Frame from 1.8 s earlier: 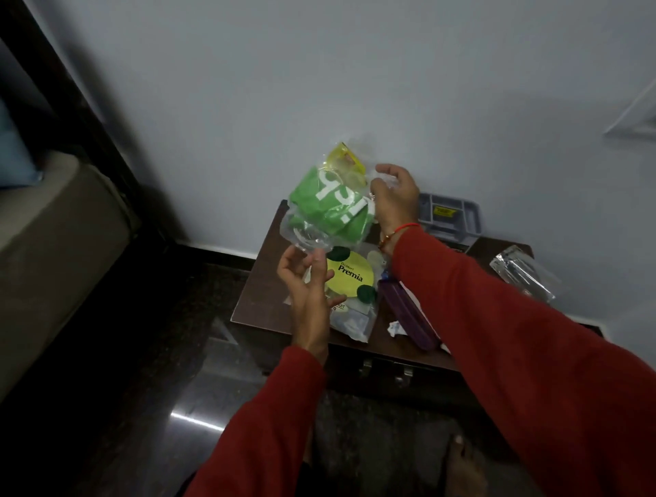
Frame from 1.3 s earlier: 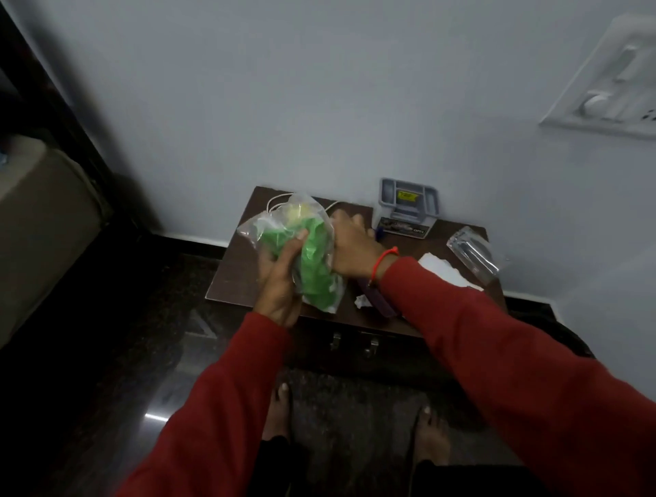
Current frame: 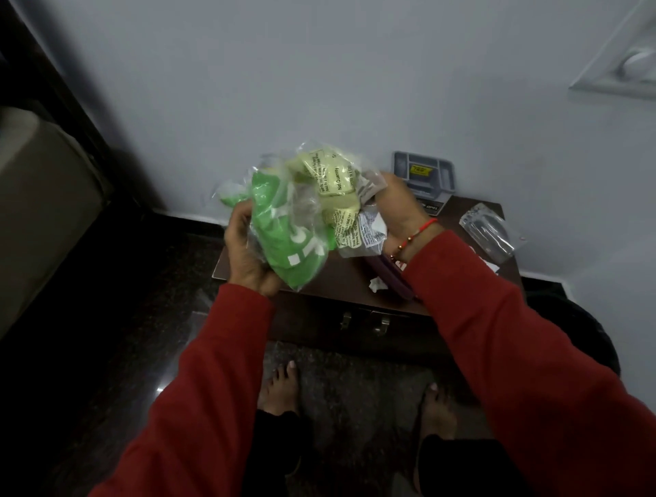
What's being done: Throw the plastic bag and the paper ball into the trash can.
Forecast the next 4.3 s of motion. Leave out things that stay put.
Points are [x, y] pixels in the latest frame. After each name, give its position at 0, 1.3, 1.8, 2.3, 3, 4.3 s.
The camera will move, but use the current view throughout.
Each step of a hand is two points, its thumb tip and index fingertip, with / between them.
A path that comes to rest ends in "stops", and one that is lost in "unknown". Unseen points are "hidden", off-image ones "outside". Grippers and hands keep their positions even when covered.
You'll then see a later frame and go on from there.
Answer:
green and clear plastic bag: [283, 225] [289, 226] [300, 230] [315, 235] [455, 287] [536, 343]
crumpled white paper ball: [377, 285] hidden [378, 272] [439, 278] [564, 289] hidden
crumpled white paper ball: hidden [394, 237] [394, 237] [384, 239] [610, 273] hidden
purple glasses case: [395, 279] [365, 242] [340, 255] stops
left hand: [271, 194]/[290, 190] [252, 213]/[285, 208] unknown
right hand: [355, 178]/[346, 189] [365, 270]/[367, 264] [366, 275]/[376, 258] [385, 245]/[382, 235] [553, 268]/[554, 255] [574, 341]/[576, 342]

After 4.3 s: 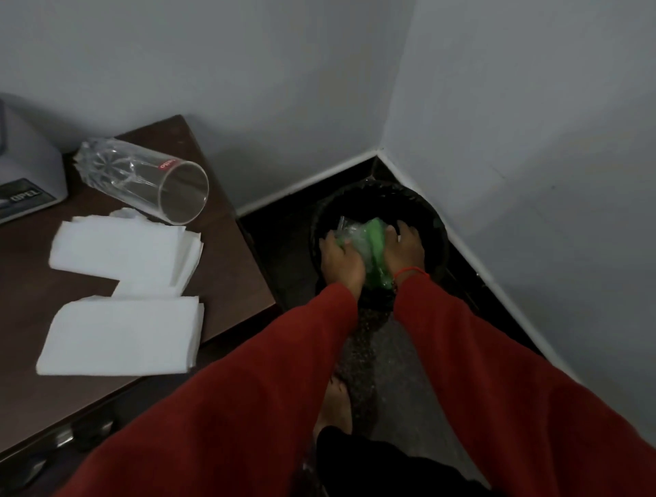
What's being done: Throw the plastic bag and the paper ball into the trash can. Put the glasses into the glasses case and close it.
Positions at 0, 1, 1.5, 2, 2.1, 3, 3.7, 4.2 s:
left hand: [344, 239]/[335, 233] outside/[41, 257] outside outside outside unknown
right hand: [390, 228]/[398, 223] [192, 210]/[177, 197] outside outside outside outside outside outside

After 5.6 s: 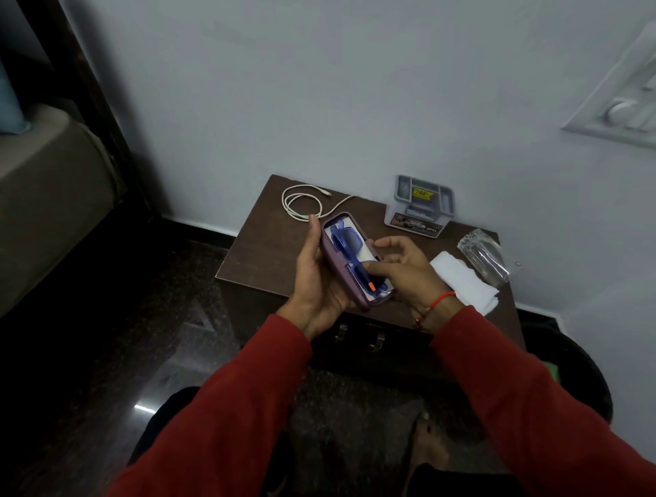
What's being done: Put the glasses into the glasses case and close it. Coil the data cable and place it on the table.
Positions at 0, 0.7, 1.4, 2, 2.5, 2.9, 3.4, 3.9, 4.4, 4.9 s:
purple glasses case: [355, 261] [334, 273] [362, 248] [381, 236] [387, 232] [398, 238] stops
white data cable: [305, 202] [305, 202] [305, 202] [305, 202] [305, 202] [305, 202] [304, 204] [334, 173] [363, 210] [332, 246]
left hand: [313, 219]/[366, 239] [344, 233]/[346, 249] [306, 234]/[329, 245] [308, 232]/[332, 244] [309, 231]/[334, 244] [308, 230]/[333, 239] [291, 225]/[315, 230] [316, 212]/[291, 190] [319, 208]/[341, 211] [305, 200]/[328, 207]
right hand: [362, 267]/[375, 248] [338, 273]/[345, 254] [370, 252]/[382, 249] [400, 234]/[398, 231] [400, 244]/[399, 230] [366, 226]/[361, 213] [315, 225]/[310, 220] [360, 158]/[348, 154] [384, 174]/[369, 176] [375, 186]/[364, 170]

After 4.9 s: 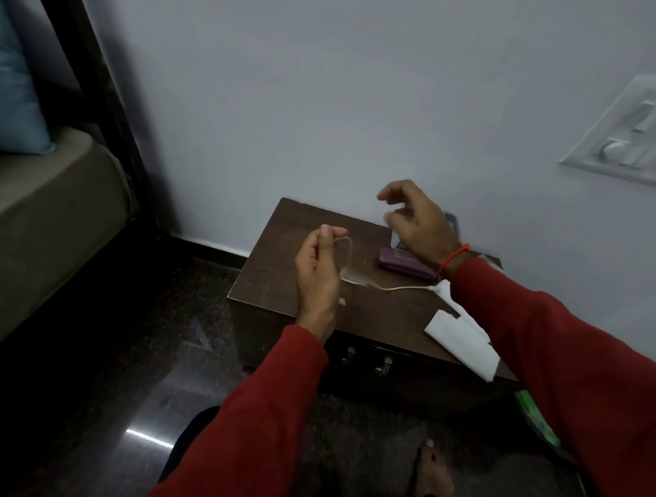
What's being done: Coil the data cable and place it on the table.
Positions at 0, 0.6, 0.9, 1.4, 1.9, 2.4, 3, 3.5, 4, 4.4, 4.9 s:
white data cable: [351, 272] [368, 303] [348, 302] [376, 308] [441, 340] [386, 278] [362, 291] [370, 299] [381, 281] [401, 304] [388, 302]
left hand: [323, 226]/[344, 233] [352, 218]/[374, 228] [302, 213]/[310, 203] [278, 215]/[283, 198] [375, 222]/[382, 266] [349, 223]/[359, 269] [336, 223]/[356, 263] [347, 228]/[354, 258] [356, 236]/[394, 279] [384, 244]/[389, 317] [350, 237]/[371, 273]
right hand: [389, 214]/[379, 199] [366, 240]/[369, 258] [349, 295]/[348, 297] [374, 325]/[378, 328] [391, 234]/[388, 246] [378, 270]/[384, 264] [379, 305]/[375, 301] [375, 319]/[371, 328] [374, 285]/[369, 283] [377, 294]/[373, 275] [385, 281]/[383, 273]

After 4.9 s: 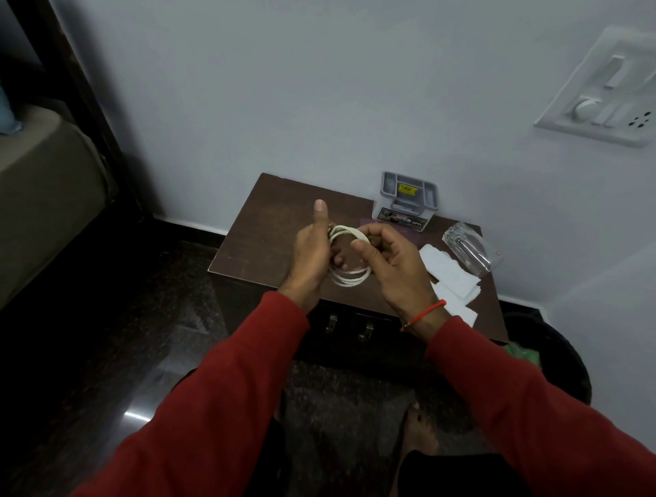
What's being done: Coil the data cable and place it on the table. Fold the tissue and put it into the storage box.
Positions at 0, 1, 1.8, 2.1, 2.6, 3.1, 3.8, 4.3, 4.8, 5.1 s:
white data cable: [348, 256] [365, 255] [346, 253] [354, 260] [353, 212] [334, 203] [341, 200] stops
left hand: [321, 202]/[342, 237] [350, 220]/[367, 240] [335, 223]/[344, 233] [346, 231]/[349, 227] [305, 213]/[314, 217] [302, 211]/[316, 210] [310, 208]/[328, 215] [355, 233]/[359, 219] [392, 245]/[394, 236] [404, 251]/[407, 245]
right hand: [354, 243]/[352, 236] [375, 233]/[369, 223] [355, 246]/[358, 227] [356, 242]/[348, 225] [365, 206]/[365, 196] [343, 196]/[345, 189] [355, 189]/[356, 181] [466, 259]/[451, 241] [439, 293]/[451, 267] [440, 290]/[446, 271]

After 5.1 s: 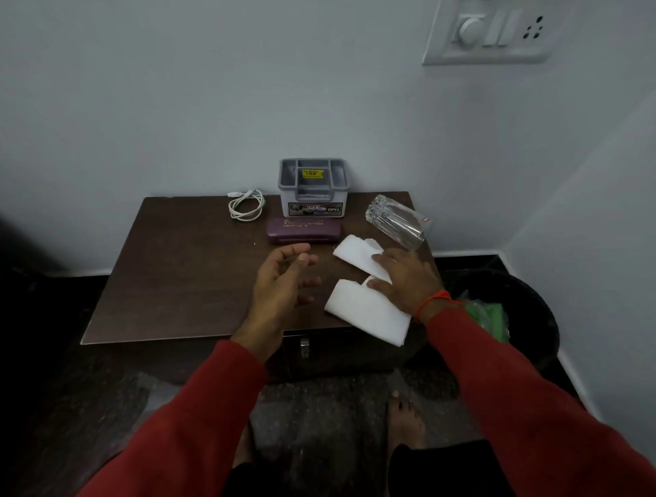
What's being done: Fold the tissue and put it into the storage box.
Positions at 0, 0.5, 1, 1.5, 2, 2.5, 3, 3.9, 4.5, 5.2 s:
white folded tissue: [361, 254] [376, 228] [375, 248] [331, 281] [355, 277] hidden hidden hidden hidden hidden
white folded tissue: [371, 281] [380, 260] [405, 211] [335, 243] [371, 228] [333, 283] [354, 270] [347, 236] [354, 161] [339, 170]
stack of white folded tissues: [368, 312] [368, 312] [349, 302] [356, 309] [356, 309] [339, 293] [330, 260] [276, 238] [275, 243] [283, 247]
left hand: [305, 255]/[308, 246] [301, 255]/[305, 247] [348, 291]/[337, 276] [326, 287]/[324, 275] [335, 273]/[328, 256] [312, 265]/[311, 252] [318, 244]/[331, 249] [272, 233]/[275, 225] [271, 237]/[273, 230] [279, 241]/[279, 234]
right hand: [371, 279]/[375, 256] [396, 242]/[393, 229] [396, 236]/[400, 226] [345, 254]/[346, 265] [392, 253]/[383, 227] [337, 302]/[338, 272] [350, 240]/[326, 242] [354, 243]/[351, 228] [373, 159]/[364, 144] [338, 165]/[339, 150]

